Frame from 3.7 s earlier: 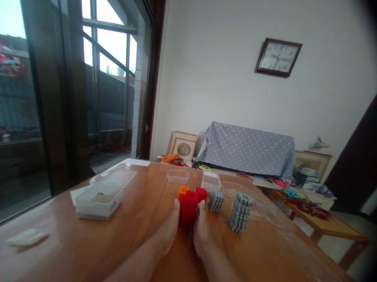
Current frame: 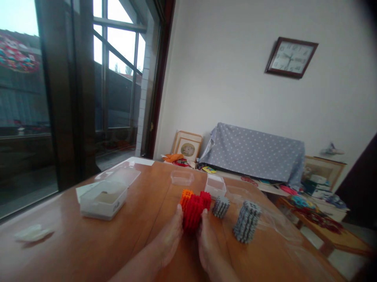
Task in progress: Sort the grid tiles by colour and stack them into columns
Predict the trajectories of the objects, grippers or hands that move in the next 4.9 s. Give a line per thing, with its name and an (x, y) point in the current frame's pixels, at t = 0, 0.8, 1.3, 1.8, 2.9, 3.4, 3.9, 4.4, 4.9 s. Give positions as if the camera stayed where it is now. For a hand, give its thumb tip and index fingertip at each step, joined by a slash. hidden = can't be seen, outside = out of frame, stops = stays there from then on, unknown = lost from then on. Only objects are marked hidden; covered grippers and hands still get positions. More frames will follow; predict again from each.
translucent plastic box with hinged lid: (106, 197) (106, 197) (106, 197) (101, 198) (146, 223) (145, 225) (148, 224) (148, 224) (148, 234)
left hand: (181, 206)/(191, 207) (182, 211)/(192, 208) (157, 210)/(149, 202) (127, 210)/(122, 204) (180, 252)/(170, 228) (177, 239)/(178, 238) (198, 249)/(192, 264) (128, 197)/(133, 197) (141, 203)/(140, 203)
right hand: (205, 212)/(196, 208) (209, 221)/(200, 216) (208, 238)/(203, 229) (206, 239)/(202, 228) (210, 241)/(203, 230) (212, 235)/(203, 228) unknown

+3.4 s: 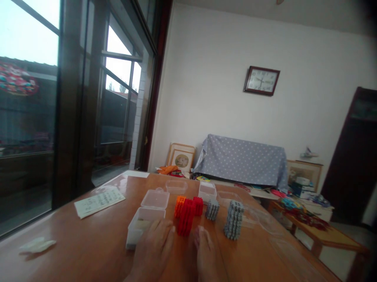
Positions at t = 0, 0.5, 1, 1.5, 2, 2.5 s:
translucent plastic box with hinged lid: (147, 222) (149, 221) (149, 221) (149, 229) (155, 230) (157, 227)
left hand: (173, 231)/(174, 232) (190, 237)/(186, 251) (132, 200)/(135, 202) (142, 205)/(140, 207) (149, 209)/(147, 209) (150, 209)/(149, 208)

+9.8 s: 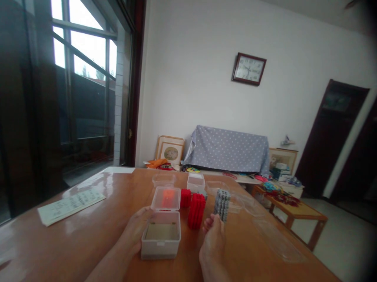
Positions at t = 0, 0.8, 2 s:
translucent plastic box with hinged lid: (163, 231) hidden (165, 221)
right hand: (217, 216)/(212, 217) (214, 217)/(210, 217) (219, 205)/(217, 205)

